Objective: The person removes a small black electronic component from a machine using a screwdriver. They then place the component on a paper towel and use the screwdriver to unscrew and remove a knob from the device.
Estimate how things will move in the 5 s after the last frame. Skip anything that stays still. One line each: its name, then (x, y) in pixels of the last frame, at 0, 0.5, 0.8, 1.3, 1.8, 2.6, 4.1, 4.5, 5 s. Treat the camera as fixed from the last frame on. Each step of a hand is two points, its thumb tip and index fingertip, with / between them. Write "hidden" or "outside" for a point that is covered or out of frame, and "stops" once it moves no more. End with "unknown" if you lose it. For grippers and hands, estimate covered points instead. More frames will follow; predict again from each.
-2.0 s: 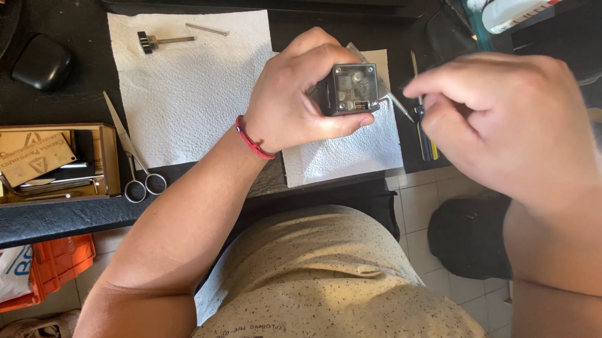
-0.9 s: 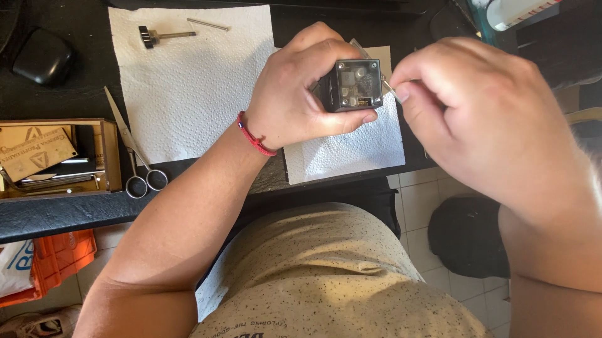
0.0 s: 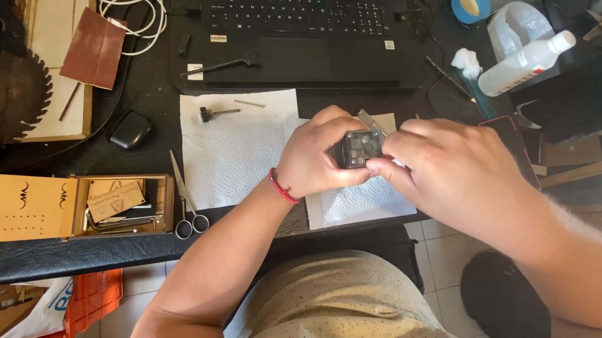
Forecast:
long silver screw: hidden (390, 154) (385, 156) (334, 77) (269, 115) stops
small silver Allen key: (395, 161) (388, 140) hidden hidden hidden hidden hidden (374, 125) (363, 119)
right hand: (379, 160)/(404, 163) (415, 142)/(411, 151) (419, 142)/(417, 155) (363, 71)/(360, 71) (289, 101)/(280, 93) (347, 120)/(344, 107) (348, 130)/(353, 125) (387, 120)/(375, 118) (368, 102)/(362, 109)

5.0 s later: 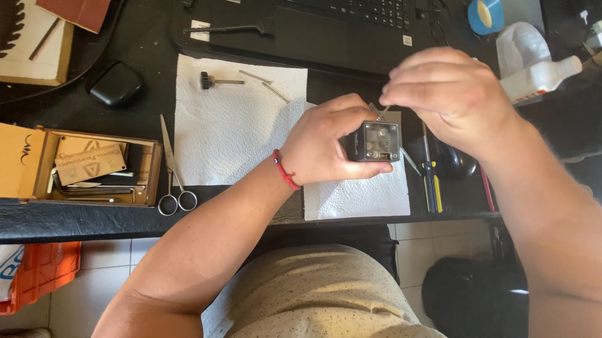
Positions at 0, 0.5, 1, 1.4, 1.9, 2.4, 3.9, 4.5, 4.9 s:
small silver Allen key: (384, 111) (372, 101) (359, 91) (404, 159) (404, 102) hidden (360, 134) (373, 144) (382, 151)
right hand: (393, 92)/(385, 100) (354, 126)/(343, 128) (426, 105)/(415, 128) (437, 135)/(421, 160) (457, 97)/(439, 103) (441, 100)/(432, 113) (429, 116)/(431, 141) (432, 134)/(425, 132) (456, 96)/(442, 68)

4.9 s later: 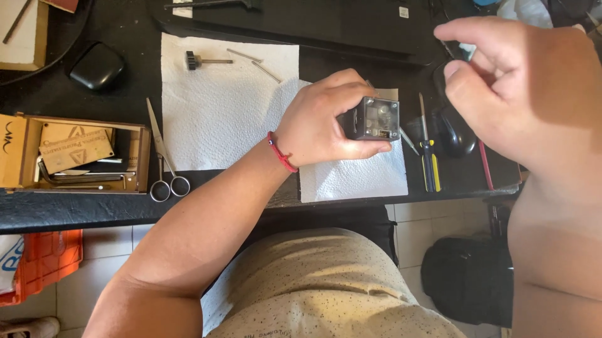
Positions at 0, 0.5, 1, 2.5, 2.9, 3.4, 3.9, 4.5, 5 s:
long silver screw: (370, 101) (370, 100) (370, 101) hidden hidden (344, 26) (239, 53) (248, 58) (248, 58)
small silver Allen key: (377, 126) (388, 134) (373, 87) hidden hidden hidden hidden hidden hidden
left hand: (386, 148)/(381, 103) (387, 148)/(379, 103) (386, 149)/(379, 104) (382, 148)/(376, 109) (384, 149)/(374, 108) (384, 149)/(377, 104) (383, 156)/(376, 114) (386, 149)/(378, 100) (389, 148)/(375, 106)
right hand: (454, 63)/(439, 33) (452, 75)/(434, 45) (388, 115)/(378, 78) (380, 96)/(394, 104) (379, 95)/(408, 109) (373, 14)/(405, 26) (246, 37)/(269, 40) (403, 29)/(371, 40) (384, 118)/(386, 119)

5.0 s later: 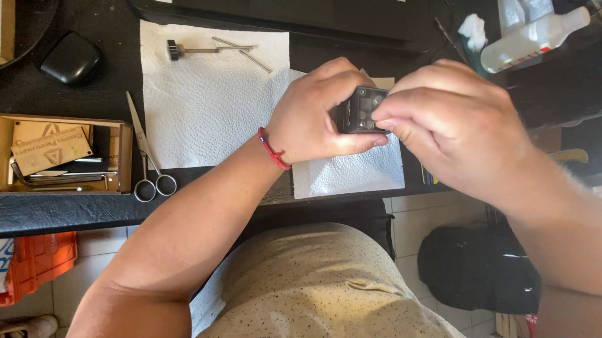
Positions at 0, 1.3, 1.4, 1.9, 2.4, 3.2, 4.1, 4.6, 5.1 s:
black box-shaped electronic module: (364, 110) (364, 107) (365, 106) (364, 114) (356, 110) (366, 111) (356, 109) (356, 110) (351, 109)
small silver Allen key: hidden (381, 114) (378, 109) hidden hidden (382, 136) hidden hidden hidden
left hand: (384, 143)/(370, 98) (386, 140)/(370, 104) (386, 142)/(372, 103) (384, 142)/(365, 102) (379, 143)/(376, 96) (381, 140)/(380, 97) (375, 139)/(375, 98) stops
right hand: (378, 112)/(380, 113) (373, 109)/(373, 105) (383, 98)/(374, 99) (371, 75)/(372, 79) (364, 163)/(371, 172) (373, 150)/(366, 149) (370, 121)/(381, 122) (384, 124)/(379, 132) (379, 126)/(375, 131)

